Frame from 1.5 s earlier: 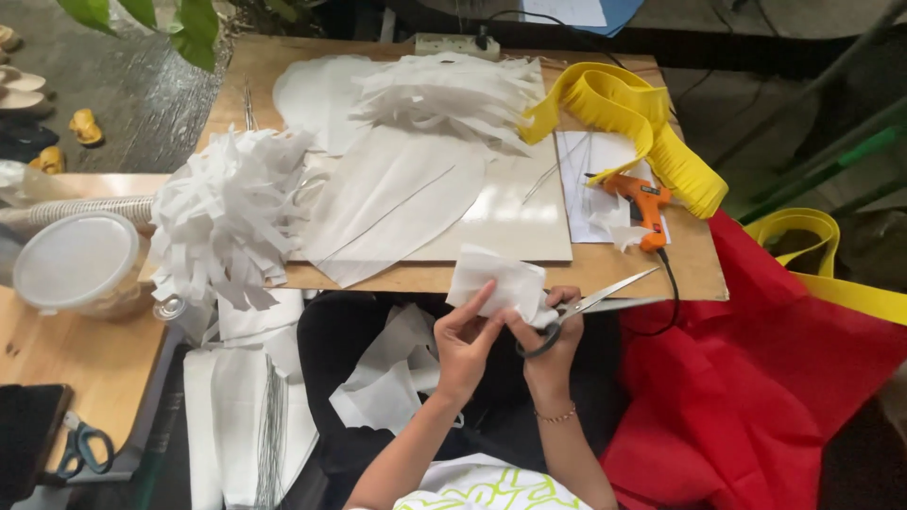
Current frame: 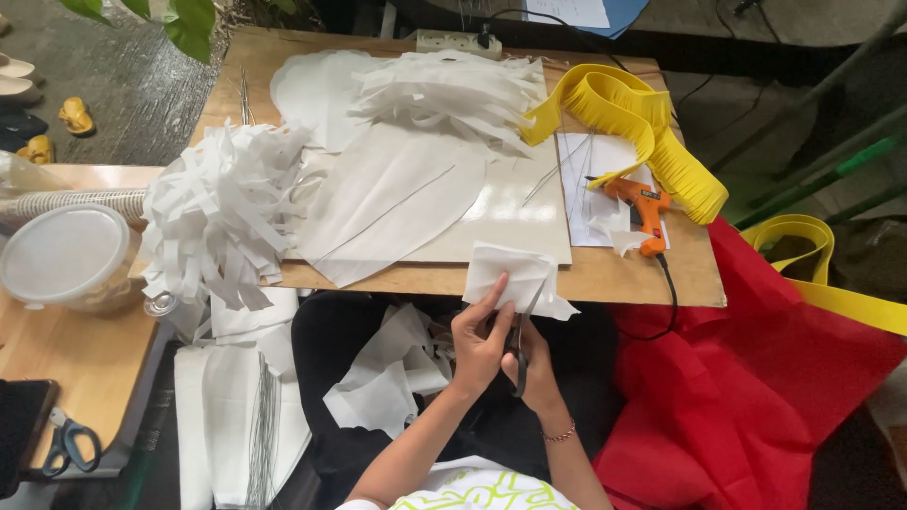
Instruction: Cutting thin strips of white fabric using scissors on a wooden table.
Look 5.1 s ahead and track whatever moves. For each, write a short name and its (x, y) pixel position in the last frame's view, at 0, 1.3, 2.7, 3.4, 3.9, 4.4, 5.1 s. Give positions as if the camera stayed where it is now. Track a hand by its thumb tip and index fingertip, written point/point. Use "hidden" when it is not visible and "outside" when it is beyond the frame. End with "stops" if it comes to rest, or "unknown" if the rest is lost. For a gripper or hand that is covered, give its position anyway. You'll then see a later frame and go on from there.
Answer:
dark-handled scissors: (522, 329) (525, 323) (553, 318) (568, 307) (606, 308) (621, 312) (619, 294)
small folded white fabric piece: (513, 280) (514, 281) (534, 294) (529, 300) (521, 313) (527, 350) (530, 331)
left hand: (512, 307)/(500, 272) (519, 308)/(506, 272) (538, 325)/(532, 288) (536, 333)/(533, 296) (524, 347)/(520, 310) (522, 376)/(532, 366) (484, 373)/(492, 349)
right hand: (503, 355)/(490, 309) (509, 357)/(498, 341) (537, 340)/(529, 336) (548, 329)/(540, 324) (552, 305)/(570, 305) (552, 338)/(576, 327) (550, 309)/(586, 304)

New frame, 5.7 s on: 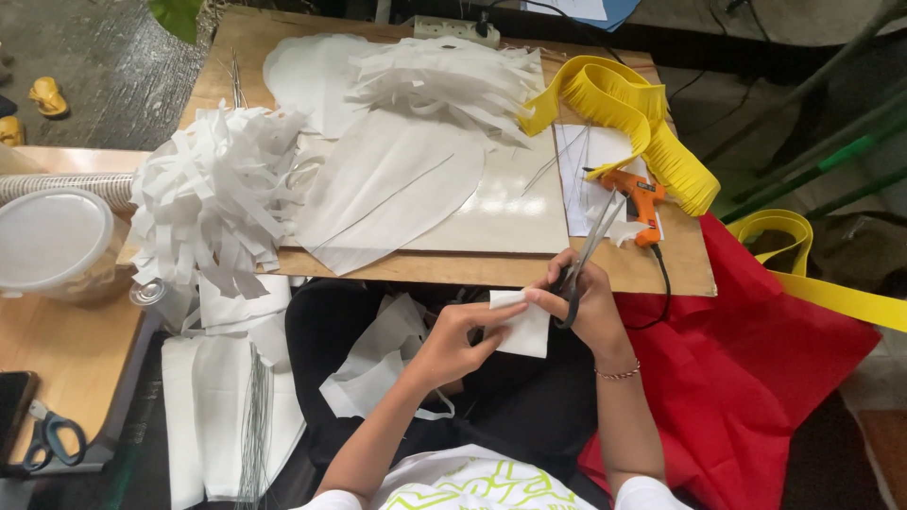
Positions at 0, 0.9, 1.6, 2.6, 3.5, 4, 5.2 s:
dark-handled scissors: (582, 256) (582, 276) (532, 341) (538, 337) (538, 326) (535, 320) (557, 282)
small folded white fabric piece: (520, 322) (499, 286) (500, 278) (518, 287) (517, 287) (517, 287) (535, 272)
left hand: (503, 331)/(522, 304) (489, 308)/(491, 267) (486, 304)/(486, 259) (508, 315)/(506, 268) (518, 314)/(508, 263) (519, 314)/(512, 262) (538, 299)/(540, 245)
right hand: (523, 296)/(548, 283) (524, 307)/(556, 300) (525, 394)/(505, 353) (523, 382)/(514, 344) (521, 363)/(519, 351) (516, 355)/(515, 343) (544, 316)/(531, 310)

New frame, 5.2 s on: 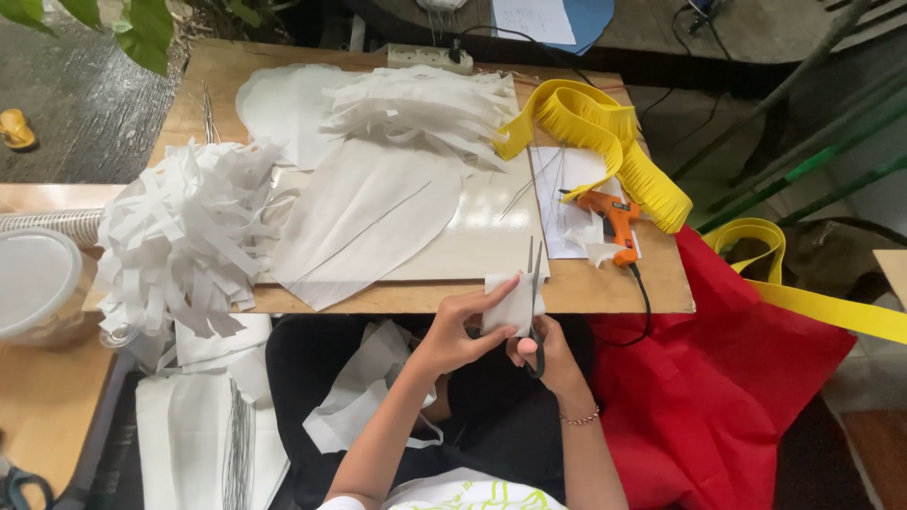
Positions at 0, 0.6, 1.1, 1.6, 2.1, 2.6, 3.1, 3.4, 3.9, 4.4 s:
dark-handled scissors: (534, 309) (534, 300) (516, 351) (522, 348) (521, 346) (517, 335) (514, 332) (517, 330) (516, 324) (519, 320)
small folded white fabric piece: (510, 303) (481, 267) (502, 286) (511, 293) (511, 296) (503, 292) (500, 293) (503, 299) (504, 304) (506, 306)
left hand: (514, 330)/(514, 276) (480, 285)/(474, 243) (504, 305)/(501, 257) (508, 313)/(503, 264) (514, 319)/(512, 264) (506, 317)/(501, 260) (505, 322)/(505, 262) (508, 325)/(509, 267) (515, 327)/(518, 266) (513, 329)/(517, 270)
right hand: (522, 345)/(511, 337) (513, 333)/(504, 310) (504, 380)/(491, 352) (504, 379)/(491, 348) (507, 380)/(494, 349) (496, 372)/(497, 356) (494, 365)/(495, 357) (499, 365)/(496, 355) (500, 360)/(497, 352) (500, 352)/(500, 347)

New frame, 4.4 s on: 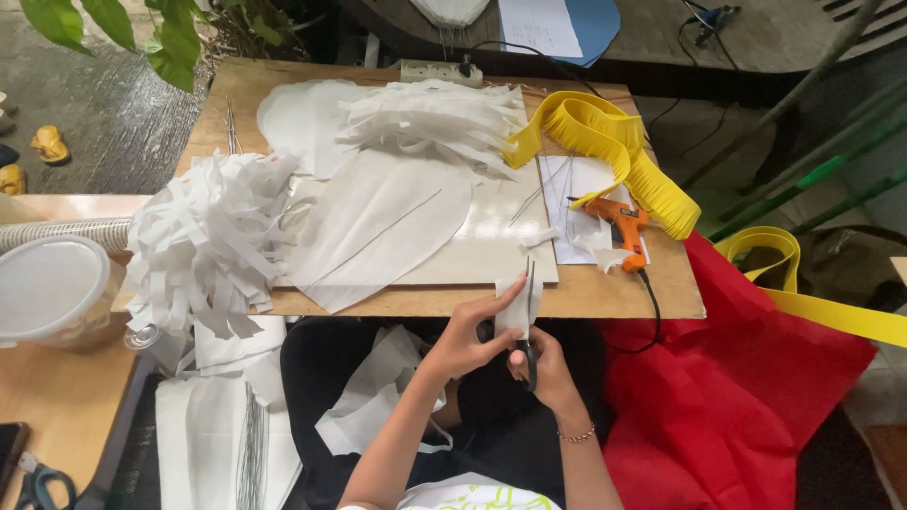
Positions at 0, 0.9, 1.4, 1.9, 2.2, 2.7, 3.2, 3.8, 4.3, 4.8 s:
dark-handled scissors: (529, 324) (570, 297) (576, 303) (522, 351) (525, 347) stops
small folded white fabric piece: (516, 307) (499, 287) (505, 296) (510, 287) (515, 294) (516, 297) (515, 299) stops
left hand: (522, 331)/(527, 272) (507, 302)/(503, 248) (509, 319)/(513, 266) (511, 313)/(515, 258) (515, 319)/(523, 268) (521, 323)/(530, 260) (522, 326)/(529, 261) (524, 328)/(533, 262) (525, 329)/(534, 270) (521, 330)/(528, 264)
right hand: (510, 355)/(510, 351) (522, 310)/(534, 296) (520, 313)/(540, 307) (510, 384)/(500, 358) (510, 380)/(504, 358) (503, 383)/(500, 353) (504, 385)/(500, 355) (508, 384)/(506, 370) (514, 376)/(512, 370) (518, 384)/(512, 370)

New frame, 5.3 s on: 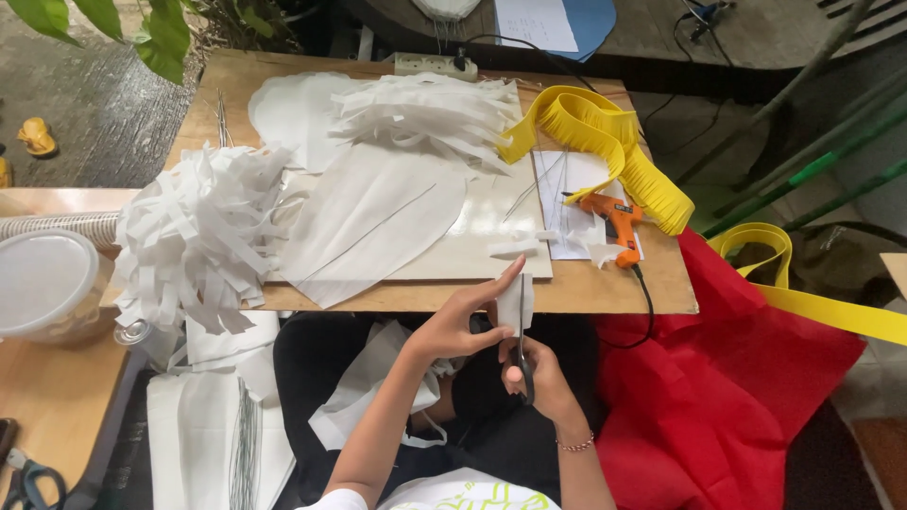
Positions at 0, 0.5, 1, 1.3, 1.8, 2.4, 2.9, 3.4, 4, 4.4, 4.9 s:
dark-handled scissors: (522, 340) (524, 334) (525, 326) (527, 323) (528, 318) (524, 300) (565, 284) (571, 285) (570, 284) (513, 338) (515, 333)
small folded white fabric piece: (514, 303) (515, 306) (518, 307) (519, 309) (519, 310) (512, 296) (501, 292) (514, 294) (508, 284) (508, 271) (518, 280)
left hand: (514, 331)/(523, 264) (517, 331)/(526, 255) (519, 334)/(529, 256) (520, 335)/(526, 253) (519, 336)/(530, 254) (509, 326)/(515, 245) (504, 316)/(505, 241) (507, 314)/(517, 288) (503, 300)/(503, 258) (502, 296)/(500, 245) (512, 303)/(515, 250)
right hand: (511, 372)/(505, 363) (504, 369)/(504, 361) (508, 358)/(508, 356) (509, 359)/(508, 353) (512, 351)/(508, 343) (503, 328)/(501, 330) (510, 298)/(524, 286) (513, 292)/(535, 292) (532, 293)/(535, 285) (493, 367)/(485, 338) (495, 358)/(488, 335)

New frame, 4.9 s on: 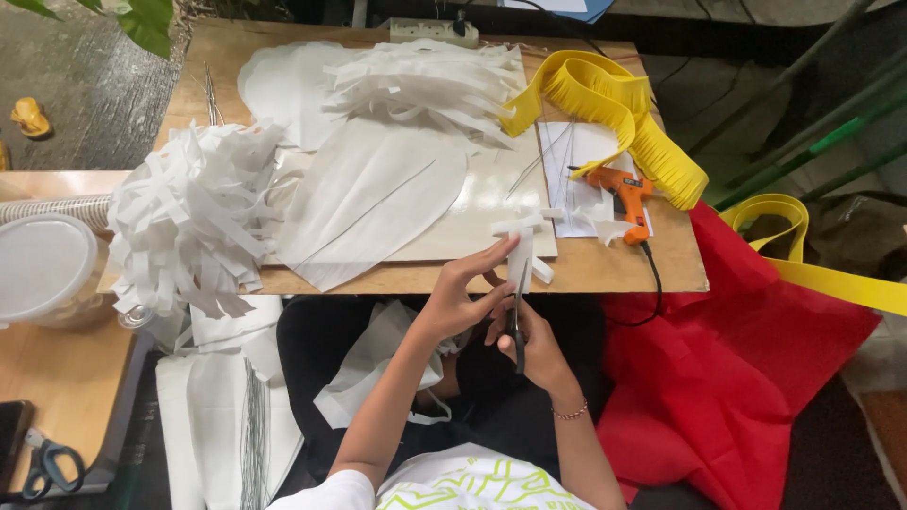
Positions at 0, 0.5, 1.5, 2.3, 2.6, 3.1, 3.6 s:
small folded white fabric piece: (520, 262) (519, 264) (521, 269) (519, 272) (518, 274) (520, 285) (524, 293)
left hand: (514, 286)/(517, 231) (514, 286)/(515, 230) (513, 296)/(521, 235) (514, 298)/(519, 235) (513, 299)/(521, 236) (511, 308)/(525, 243) (517, 318)/(528, 259)
right hand: (496, 343)/(490, 317) (498, 340)/(496, 323) (503, 342)/(497, 328) (500, 333)/(496, 325) (501, 329)/(499, 324) (498, 327)/(498, 326) (508, 331)/(507, 327)

